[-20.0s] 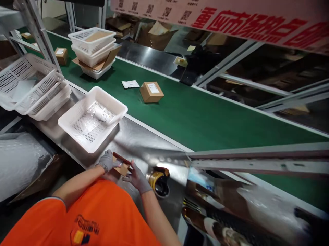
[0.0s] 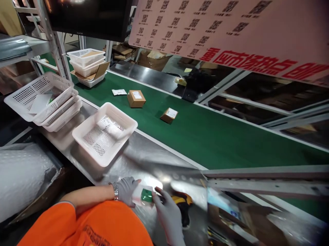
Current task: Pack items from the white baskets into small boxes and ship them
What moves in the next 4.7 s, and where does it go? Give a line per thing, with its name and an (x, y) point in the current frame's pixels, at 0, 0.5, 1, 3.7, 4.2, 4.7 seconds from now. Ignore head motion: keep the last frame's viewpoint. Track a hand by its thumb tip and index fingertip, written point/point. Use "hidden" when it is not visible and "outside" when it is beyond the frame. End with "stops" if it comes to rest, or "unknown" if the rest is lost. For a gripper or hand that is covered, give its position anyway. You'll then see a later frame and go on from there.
white plastic mailer bag: (143, 194) (133, 187) (125, 181) (133, 177) (128, 178) (131, 181)

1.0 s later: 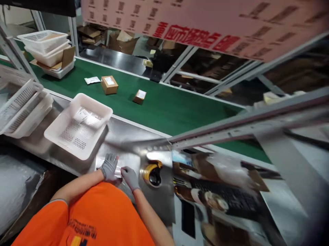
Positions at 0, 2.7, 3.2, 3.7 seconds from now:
white plastic mailer bag: (111, 166) (118, 161) (114, 163) (116, 164)
left hand: (119, 178)/(117, 157) (119, 167)/(122, 158) (119, 171)/(120, 158) (119, 173)/(121, 158)

